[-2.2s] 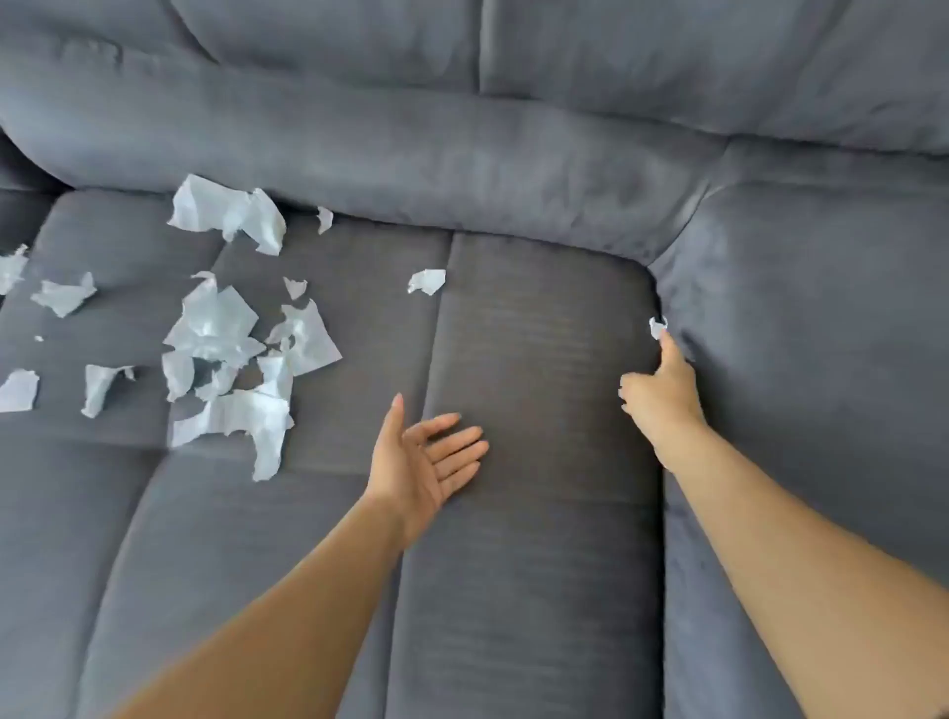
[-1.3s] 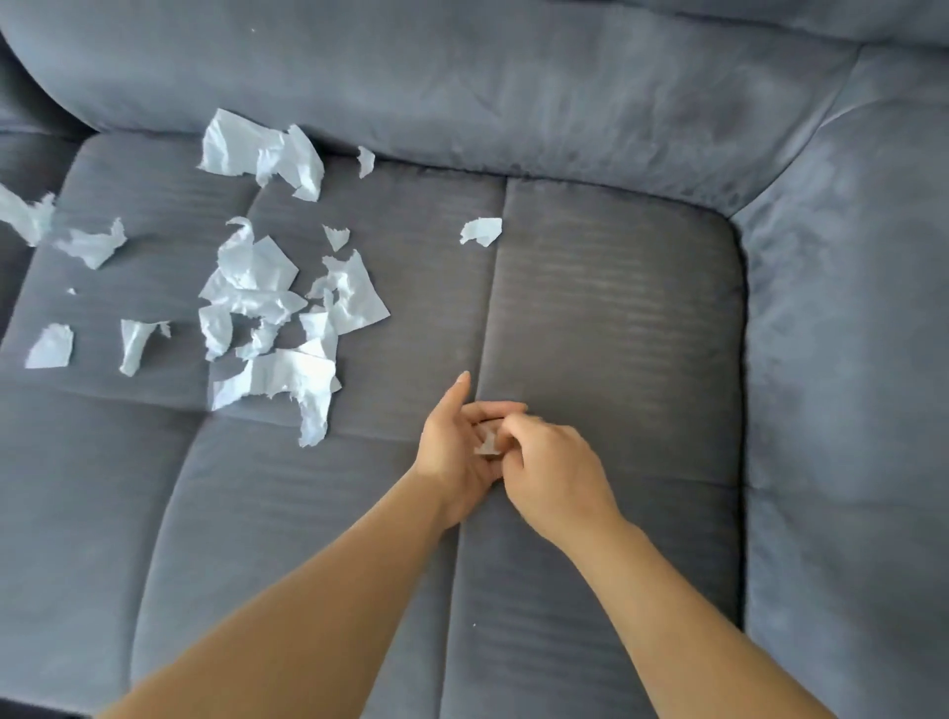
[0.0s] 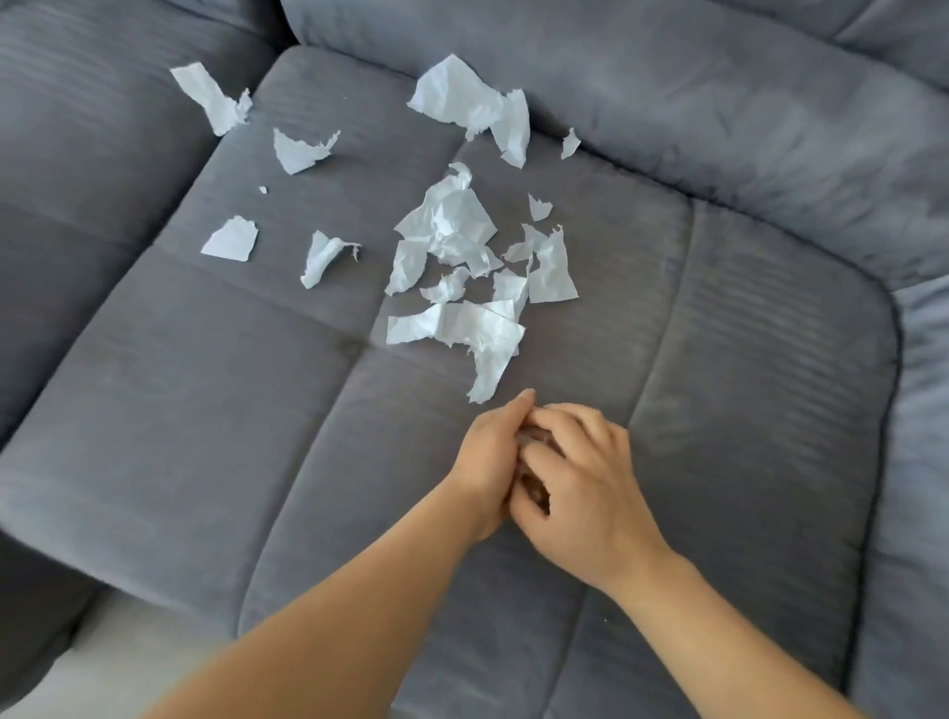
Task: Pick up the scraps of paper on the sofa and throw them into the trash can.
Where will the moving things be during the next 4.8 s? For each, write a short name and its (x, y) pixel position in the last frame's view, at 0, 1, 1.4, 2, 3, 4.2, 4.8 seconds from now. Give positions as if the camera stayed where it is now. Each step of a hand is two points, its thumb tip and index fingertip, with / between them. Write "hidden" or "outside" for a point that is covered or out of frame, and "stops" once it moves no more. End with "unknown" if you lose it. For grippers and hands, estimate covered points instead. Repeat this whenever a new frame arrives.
angular white paper scrap: (552, 271) (421, 506) (393, 512) (366, 566) hidden hidden hidden
T-shaped white paper scrap: (473, 329) (473, 329) (406, 387) (385, 501) hidden hidden hidden
bunch of white paper scraps: hidden hidden hidden hidden (299, 505) (451, 360) (459, 373)
left hand: (533, 395)/(562, 430) (414, 470)/(436, 493) (354, 453)/(417, 486) (365, 535)/(376, 537) (316, 457)/(329, 471) (445, 301)/(479, 336) (455, 316)/(480, 340)
right hand: (526, 480)/(523, 466) (434, 430)/(440, 435) (399, 439)/(412, 460) (469, 319)/(496, 281) (534, 264)/(534, 229) (458, 344)/(454, 344) (569, 170)/(570, 161)

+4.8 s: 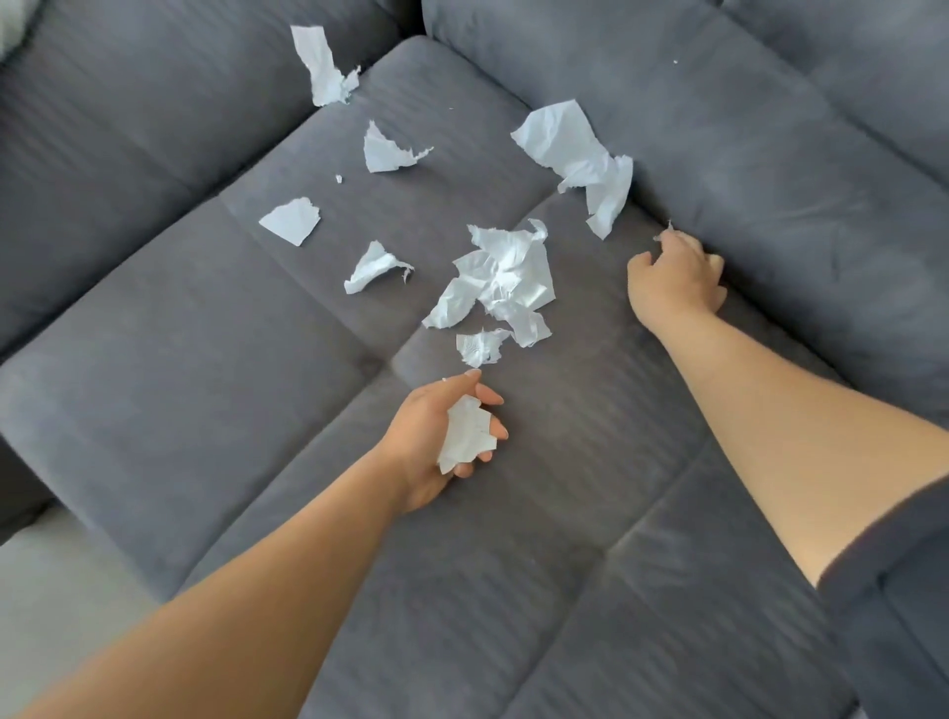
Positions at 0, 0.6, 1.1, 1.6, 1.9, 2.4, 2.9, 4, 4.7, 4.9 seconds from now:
bunch of white paper scraps: (466, 434) (479, 438) (482, 430) (445, 494) (429, 510) (410, 515) (375, 467) (289, 370) (296, 380) (302, 379)
left hand: (482, 376)/(498, 407) (491, 387)/(498, 416) (453, 374)/(478, 405) (414, 472)/(429, 439) (383, 503)/(416, 462) (369, 490)/(373, 503) (329, 406)/(337, 426) (171, 252)/(198, 272) (178, 252)/(206, 287) (178, 257)/(215, 292)
right hand: (651, 255)/(656, 242) (508, 337)/(497, 338) (476, 379)/(472, 384) (478, 365)/(474, 365) (373, 465)/(368, 470) (461, 322)/(447, 310) (321, 415)/(302, 407) (279, 219)/(273, 221) (343, 184)/(345, 182) (352, 188)/(331, 190)

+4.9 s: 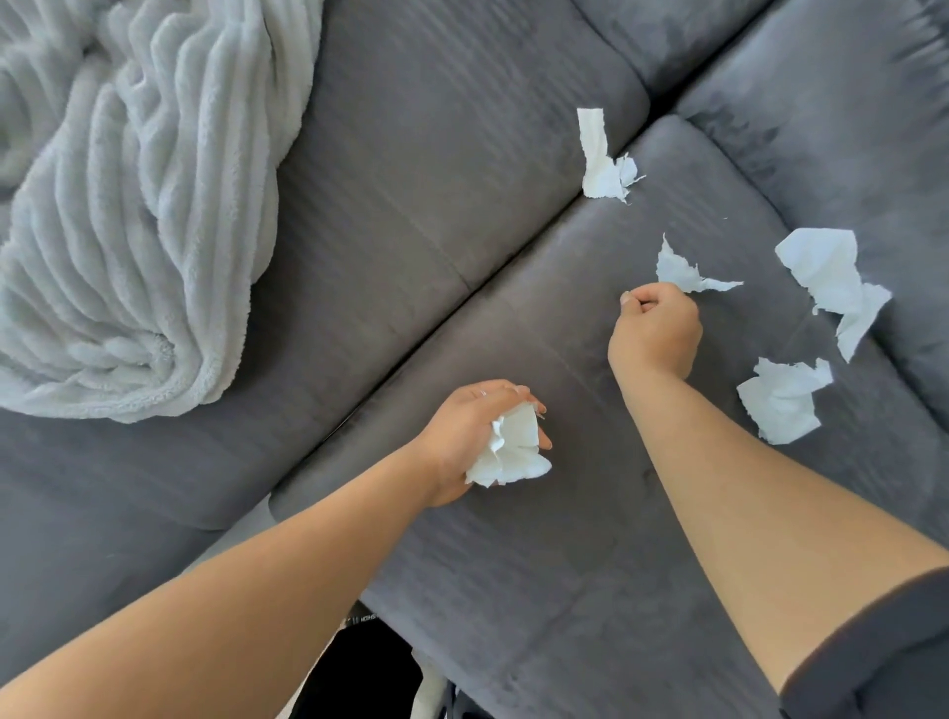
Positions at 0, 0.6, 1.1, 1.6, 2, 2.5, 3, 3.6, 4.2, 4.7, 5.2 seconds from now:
bunch of white paper scraps: (510, 449) (358, 536) outside outside outside outside hidden hidden hidden hidden hidden
white paper strip: (598, 156) (598, 156) (598, 156) (598, 156) (598, 156) (598, 156) (598, 156) (598, 156) (584, 123) (510, 176) (516, 170)
left hand: (526, 396)/(538, 420) (280, 586)/(270, 634) outside outside outside outside (336, 560)/(338, 572) (551, 182)/(561, 199) (536, 143)/(558, 194) (540, 178)/(553, 196) (523, 167)/(552, 205)
right hand: (635, 300)/(625, 306) (257, 649)/(248, 656) outside outside outside outside (627, 592)/(610, 603) (595, 235)/(599, 210) (571, 195)/(570, 187) (586, 203)/(595, 195) (508, 225)/(505, 227)

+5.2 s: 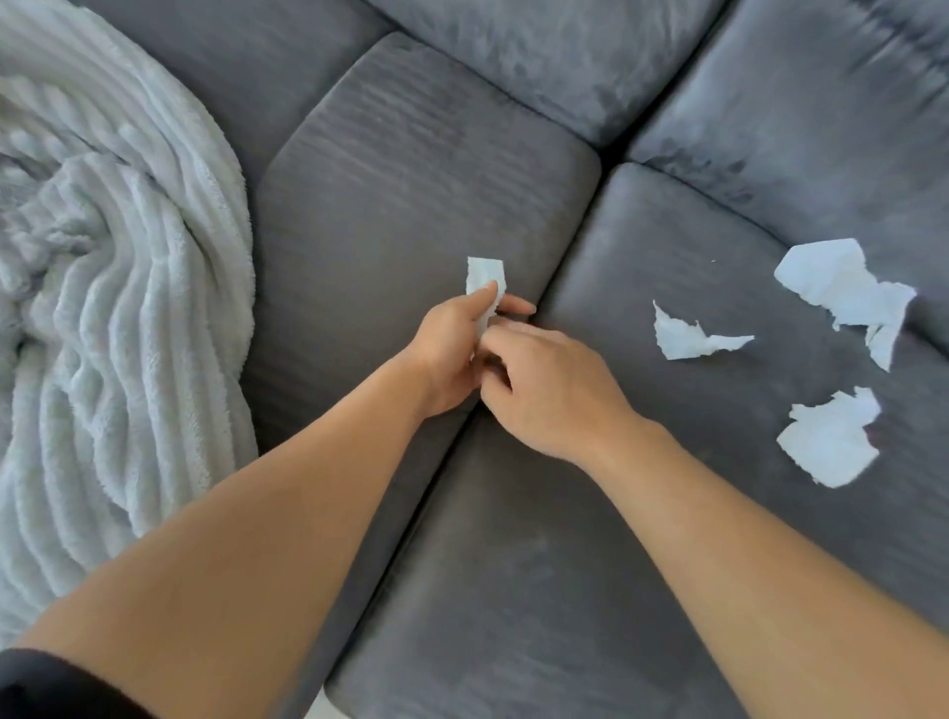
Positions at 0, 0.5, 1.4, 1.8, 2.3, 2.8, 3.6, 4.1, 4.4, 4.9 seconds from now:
white paper strip: (485, 288) (493, 380) (589, 404) (598, 409) hidden hidden hidden hidden hidden hidden
pointed white paper scrap: (688, 338) (688, 338) (688, 338) (666, 346) (596, 443) (563, 534) (774, 540) hidden hidden hidden
crumpled white paper scrap: (830, 437) (830, 437) (830, 437) (830, 437) (828, 432) (857, 453) (842, 456) (831, 504) (792, 538) (756, 544)
large white paper scrap: (848, 291) (848, 291) (848, 291) (848, 291) (848, 291) (870, 298) (931, 310) (908, 302) (878, 309) (760, 483)
left hand: (491, 284)/(531, 316) (495, 376)/(509, 367) (597, 345)/(616, 374) (612, 337)/(632, 387) (630, 394)/(623, 433) (589, 510)/(589, 490) (810, 472)/(778, 501) (843, 478)/(839, 486) (800, 512)/(807, 485) (748, 488)/(782, 495)
right hand: (492, 363)/(489, 365) (719, 275)/(728, 260) (624, 347)/(613, 353) (662, 341)/(671, 361) (836, 430)/(844, 397) outside (840, 474)/(874, 496) (886, 348)/(905, 306) (879, 354)/(870, 339) (871, 416)/(865, 425)

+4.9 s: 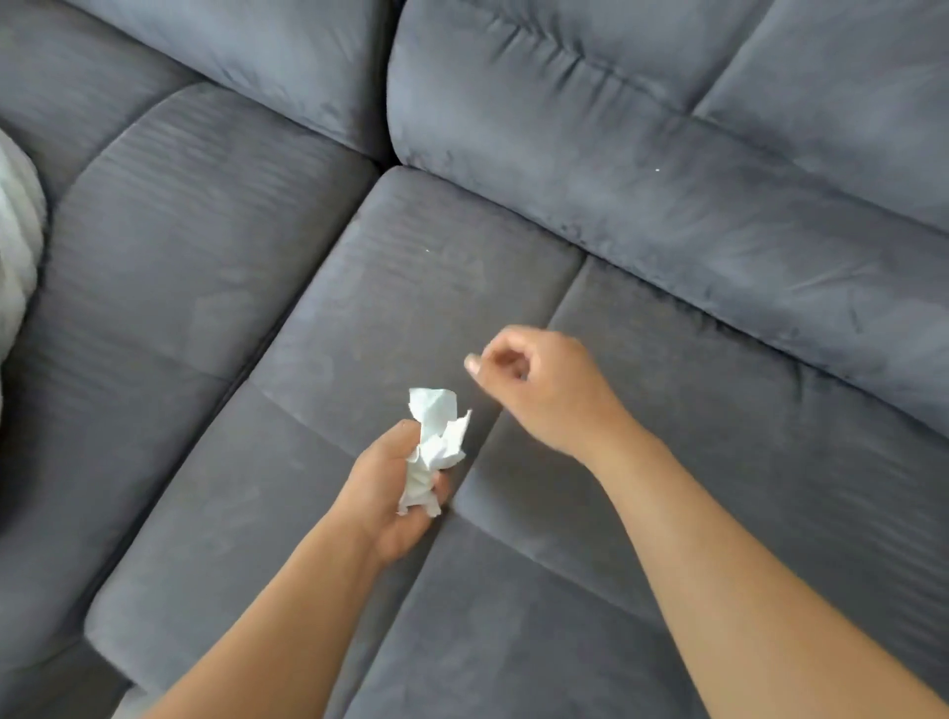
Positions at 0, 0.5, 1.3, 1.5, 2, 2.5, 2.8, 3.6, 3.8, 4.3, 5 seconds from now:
large white paper scrap: (437, 431) (397, 456) (418, 451) (422, 453) (433, 461) outside outside outside outside hidden hidden
left hand: (434, 439)/(440, 439) (396, 469)/(392, 453) (410, 447)/(431, 443) (409, 451)/(418, 440) (406, 452)/(405, 458) outside outside outside outside outside outside
right hand: (477, 353)/(492, 366) (661, 186)/(659, 185) (476, 283)/(472, 279) (432, 254)/(440, 236) (423, 265)/(432, 271) outside outside outside outside outside outside

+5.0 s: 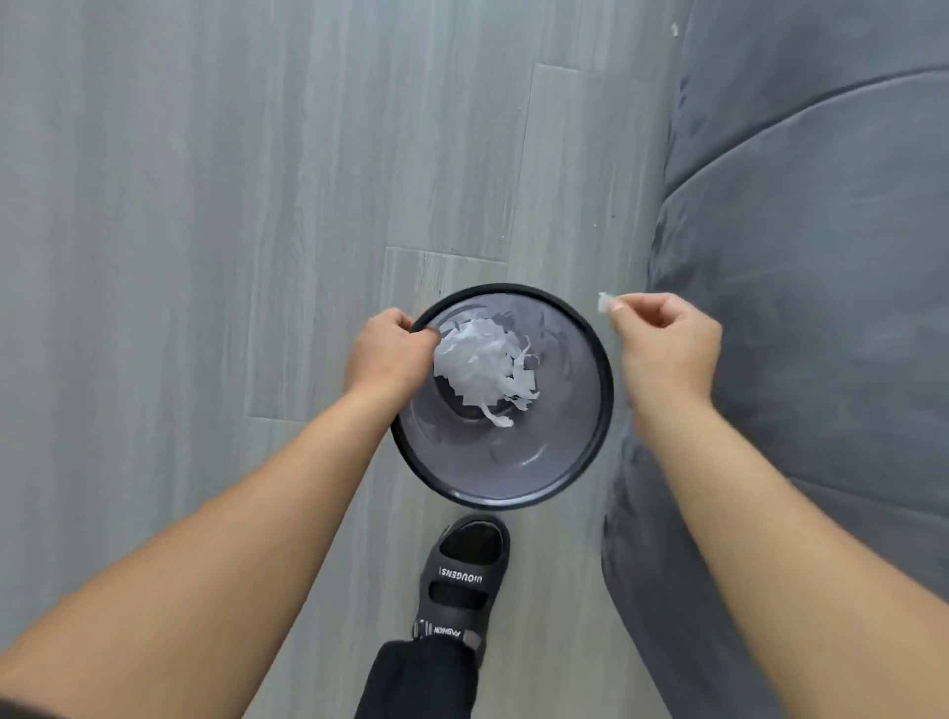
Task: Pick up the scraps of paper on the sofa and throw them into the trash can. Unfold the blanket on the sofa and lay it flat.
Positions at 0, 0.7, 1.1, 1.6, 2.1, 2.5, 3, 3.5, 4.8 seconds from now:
round trash can with black rim: (501, 394) (579, 97) outside outside stops
left hand: (432, 331)/(420, 345) (538, 192)/(527, 189) (607, 37)/(566, 91) (749, 426)/(745, 439) outside unknown
right hand: (604, 298)/(608, 310) (858, 224)/(923, 149) (876, 204)/outside outside outside unknown

